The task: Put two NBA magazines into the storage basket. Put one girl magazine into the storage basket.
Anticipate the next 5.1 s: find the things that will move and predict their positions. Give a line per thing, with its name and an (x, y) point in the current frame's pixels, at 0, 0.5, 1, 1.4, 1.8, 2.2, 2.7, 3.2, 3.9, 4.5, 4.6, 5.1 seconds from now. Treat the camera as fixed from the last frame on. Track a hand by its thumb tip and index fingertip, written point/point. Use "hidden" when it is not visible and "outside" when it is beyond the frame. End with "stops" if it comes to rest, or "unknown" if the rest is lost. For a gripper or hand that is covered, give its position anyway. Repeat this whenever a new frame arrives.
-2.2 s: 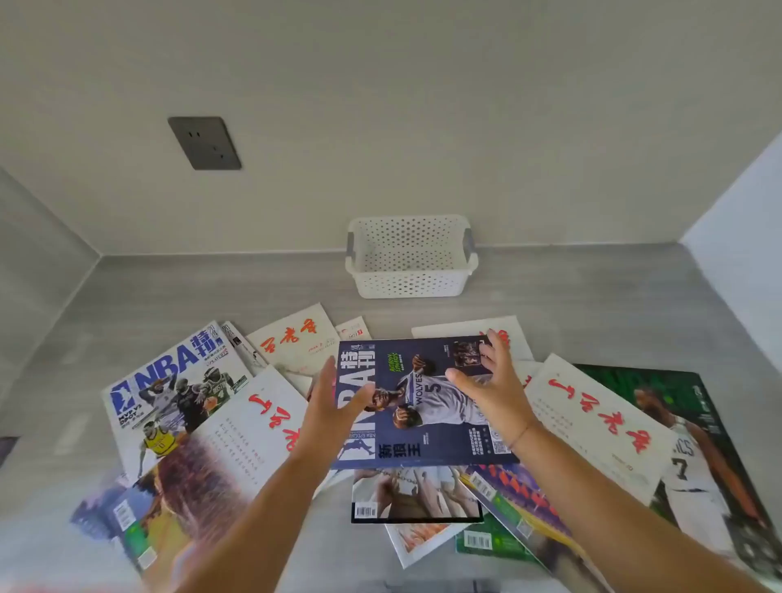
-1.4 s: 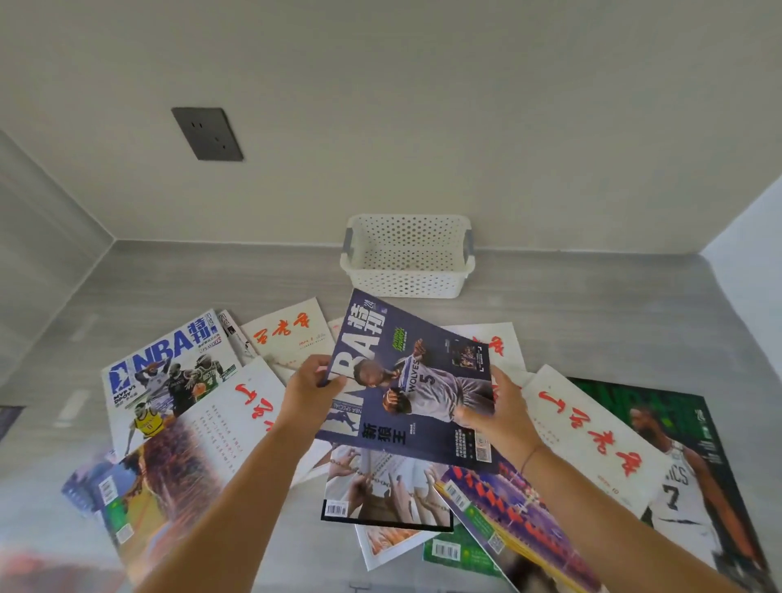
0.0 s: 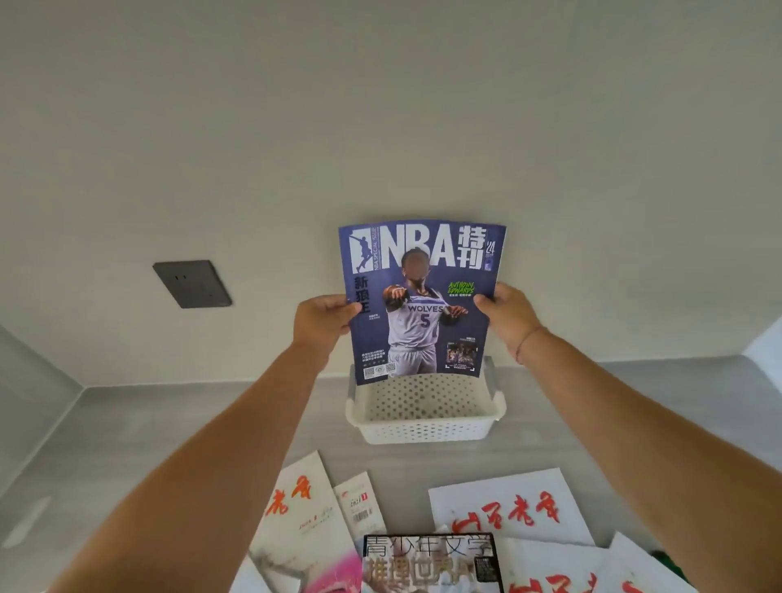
dark blue NBA magazine: (419, 303) (413, 325) (419, 322) (419, 323) (474, 297) stops
black-bordered girl magazine: (430, 566) (430, 566) (430, 566) (430, 566) (430, 566) outside outside (412, 351) (416, 338) (408, 332) (408, 333) (411, 339)
left hand: (360, 306)/(358, 300) (356, 328)/(354, 325) (361, 324)/(360, 323) (356, 339)/(343, 340) (365, 563)/(366, 566) outside (378, 563)/(387, 562) (360, 367)/(363, 365) (371, 346)/(366, 339) (363, 350)/(364, 352) (365, 349)/(362, 350) (291, 479)/(276, 472)
right hand: (474, 296)/(469, 294) (471, 307)/(471, 321) (474, 309)/(478, 324) (482, 328)/(499, 324) (505, 573)/(513, 554) outside (490, 515)/(480, 511) (466, 348)/(455, 347) (467, 345)/(465, 342) (458, 342)/(458, 343) (458, 341)/(463, 337) (390, 457)/(394, 439)

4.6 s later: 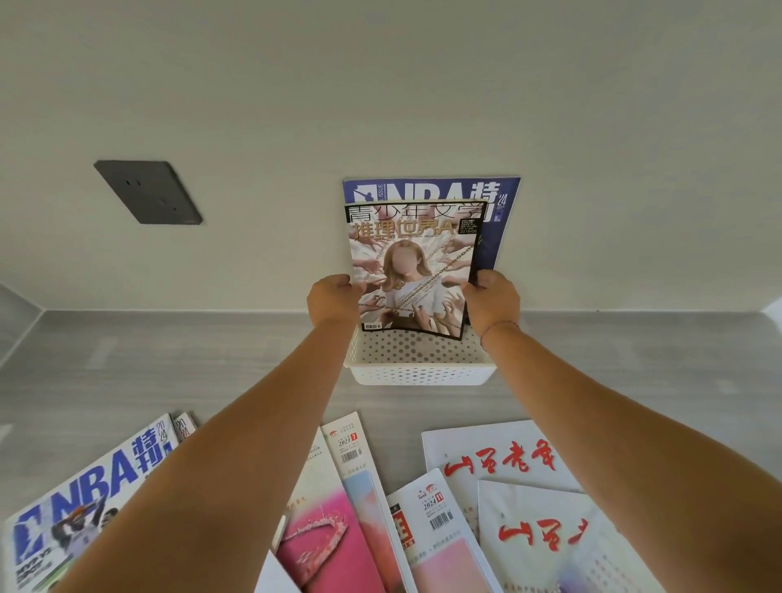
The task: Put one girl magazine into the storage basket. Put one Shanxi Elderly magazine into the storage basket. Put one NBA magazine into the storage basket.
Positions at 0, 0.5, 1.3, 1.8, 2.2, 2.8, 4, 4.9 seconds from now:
Shanxi Elderly magazine with forest cover: (276, 577) (276, 577) outside outside (302, 505) (433, 248) (425, 269) (449, 255)
white NBA magazine with several players: (83, 504) (83, 504) (83, 504) (83, 504) (83, 504) (83, 504) (83, 504) (127, 572)
left hand: (361, 285)/(358, 285) (275, 421)/(259, 412) outside/(125, 575) outside (182, 528)/(177, 531) (335, 269)/(334, 262) (324, 302)/(312, 297) outside
right hand: (467, 282)/(472, 277) (385, 404)/(391, 385) outside outside outside/(300, 578) (501, 278)/(499, 269) (478, 284)/(500, 273) (161, 544)/(180, 517)

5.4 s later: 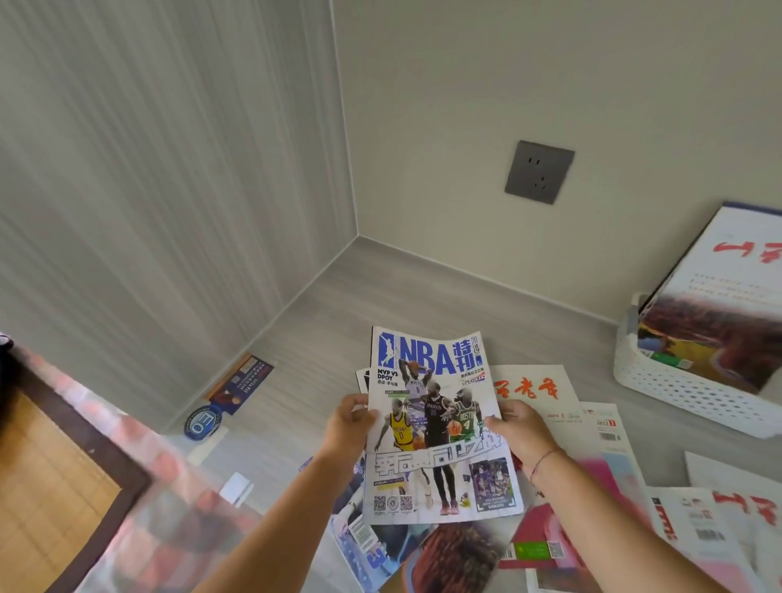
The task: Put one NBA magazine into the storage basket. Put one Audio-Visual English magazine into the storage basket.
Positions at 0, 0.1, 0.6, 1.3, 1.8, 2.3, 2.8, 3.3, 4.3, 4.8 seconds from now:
white NBA magazine with several players: (436, 428) (447, 416) (656, 361) outside outside outside stops
Audio-Visual English magazine: (367, 544) (367, 544) (367, 544) (367, 544) (367, 544) (367, 544) (413, 463) (411, 478) (562, 393) outside
left hand: (372, 413)/(372, 405) (382, 400)/(382, 394) (551, 345)/(561, 333) (672, 288)/(669, 279) (655, 291)/(655, 287) (608, 325)/(609, 324) (414, 432)/(415, 430) (375, 466)/(357, 426) (489, 381)/(506, 380) (670, 291)/(671, 284)
right hand: (485, 420)/(484, 408) (500, 422)/(500, 405) (709, 394)/(706, 382) outside outside (748, 349)/(774, 352) (525, 440)/(545, 418) (456, 500)/(481, 475) (608, 435)/(604, 434) outside

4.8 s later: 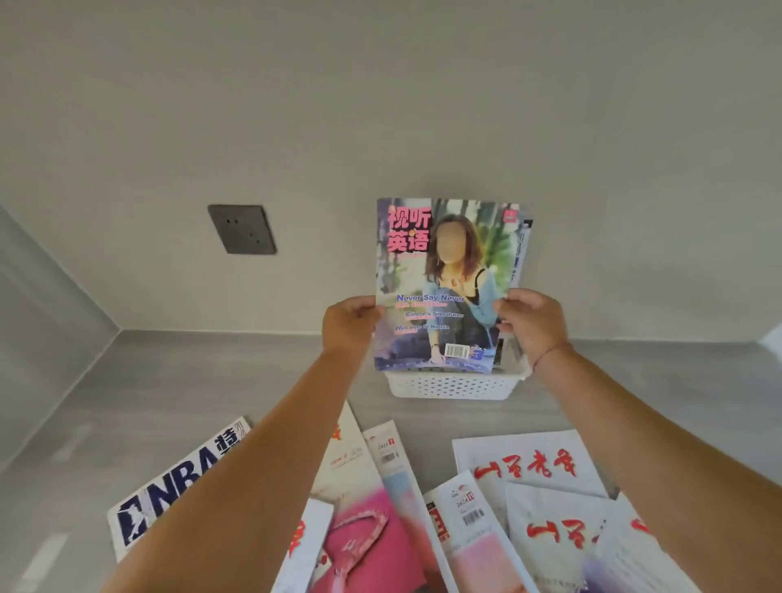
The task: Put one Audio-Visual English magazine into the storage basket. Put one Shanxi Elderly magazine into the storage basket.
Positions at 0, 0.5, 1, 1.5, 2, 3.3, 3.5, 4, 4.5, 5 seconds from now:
Audio-Visual English magazine: (442, 286) (448, 304) (448, 301) (443, 304) (443, 304) (443, 304) (443, 304) (443, 304) hidden hidden
Shanxi Elderly magazine with forest cover: (305, 540) (305, 540) (305, 540) (305, 540) outside (341, 459) (415, 348) (465, 276) (455, 299) (452, 300)
left hand: (378, 311)/(381, 303) (396, 323)/(396, 319) (392, 318)/(393, 315) (295, 410)/(288, 405) (159, 592)/(150, 577) (297, 425)/(303, 419) (355, 344)/(360, 341) (404, 291)/(402, 287) (397, 302)/(388, 298) (388, 311)/(373, 307)
right hand: (493, 303)/(494, 292) (490, 317)/(487, 317) (498, 318)/(495, 318) (419, 388)/(428, 367) (295, 576)/(312, 549) (425, 451)/(420, 436) (483, 356)/(479, 345) (515, 287)/(511, 282) (506, 302)/(507, 301) (498, 312)/(520, 298)

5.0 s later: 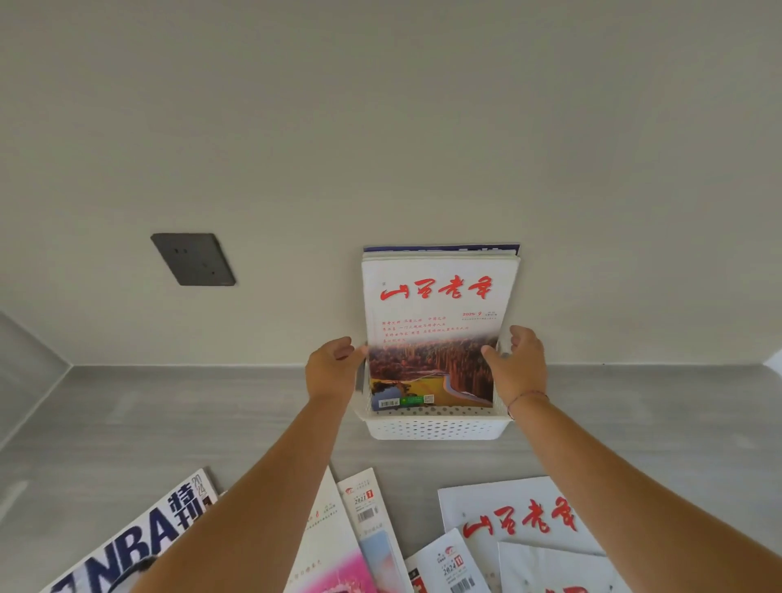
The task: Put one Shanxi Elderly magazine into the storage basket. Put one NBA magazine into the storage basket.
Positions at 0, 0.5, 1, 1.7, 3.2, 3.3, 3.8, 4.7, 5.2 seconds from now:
NBA magazine with large number 3: (134, 540) (134, 540) outside outside (441, 341) (440, 339) (440, 339) (419, 353) (419, 353)
Shanxi Elderly magazine with pink cover: (328, 550) (328, 550) (328, 550) (328, 550) (328, 550) (328, 550) (328, 550) outside (288, 589)
left hand: (363, 346)/(347, 340) (241, 495)/(229, 484) outside outside (378, 352)/(376, 349) (379, 349)/(367, 344) (378, 344)/(378, 339) outside outside
right hand: (485, 345)/(509, 328) (379, 459)/(398, 430) outside/(253, 562) outside/(268, 570) (495, 355)/(496, 364) (499, 352)/(499, 351) (479, 355)/(491, 339) (338, 589)/(344, 571) (330, 590)/(363, 544)

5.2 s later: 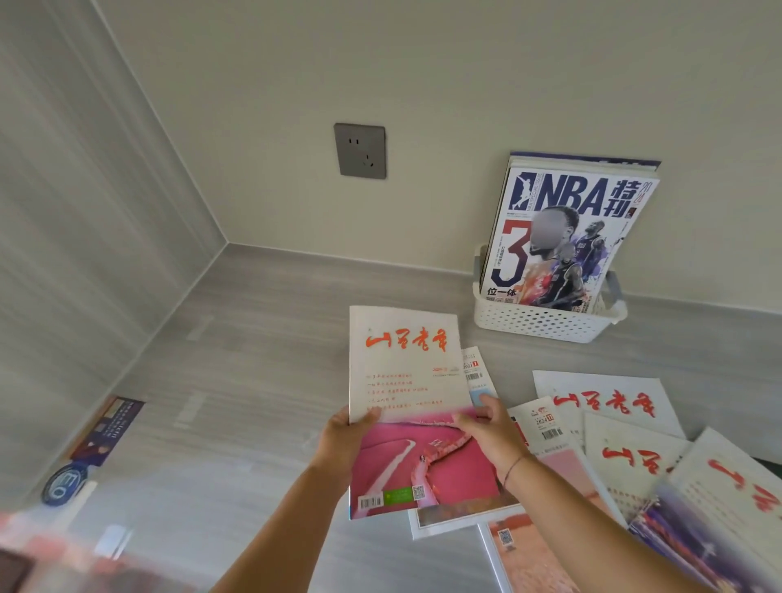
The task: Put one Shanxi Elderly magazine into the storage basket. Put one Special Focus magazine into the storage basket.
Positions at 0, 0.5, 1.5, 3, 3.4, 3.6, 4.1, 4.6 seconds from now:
Shanxi Elderly magazine with pink cover: (413, 412) (498, 330) (589, 219) (578, 237) stops
Special Focus magazine with sunset cover: (479, 477) (479, 477) (479, 477) (455, 438) (461, 445) (472, 433) (546, 323) (612, 193)
left hand: (381, 413)/(382, 407) (429, 338)/(436, 334) (493, 250)/(491, 248) (395, 422)/(377, 413) (421, 419)/(423, 425) (440, 421)/(443, 414) (474, 330)/(481, 328) (526, 212)/(530, 207)
right hand: (452, 411)/(472, 393) (542, 342)/(540, 333) (602, 257)/(597, 256) (499, 429)/(514, 420) (496, 436)/(503, 427) (494, 430)/(497, 427) (565, 349)/(558, 336) (611, 241)/(609, 230)

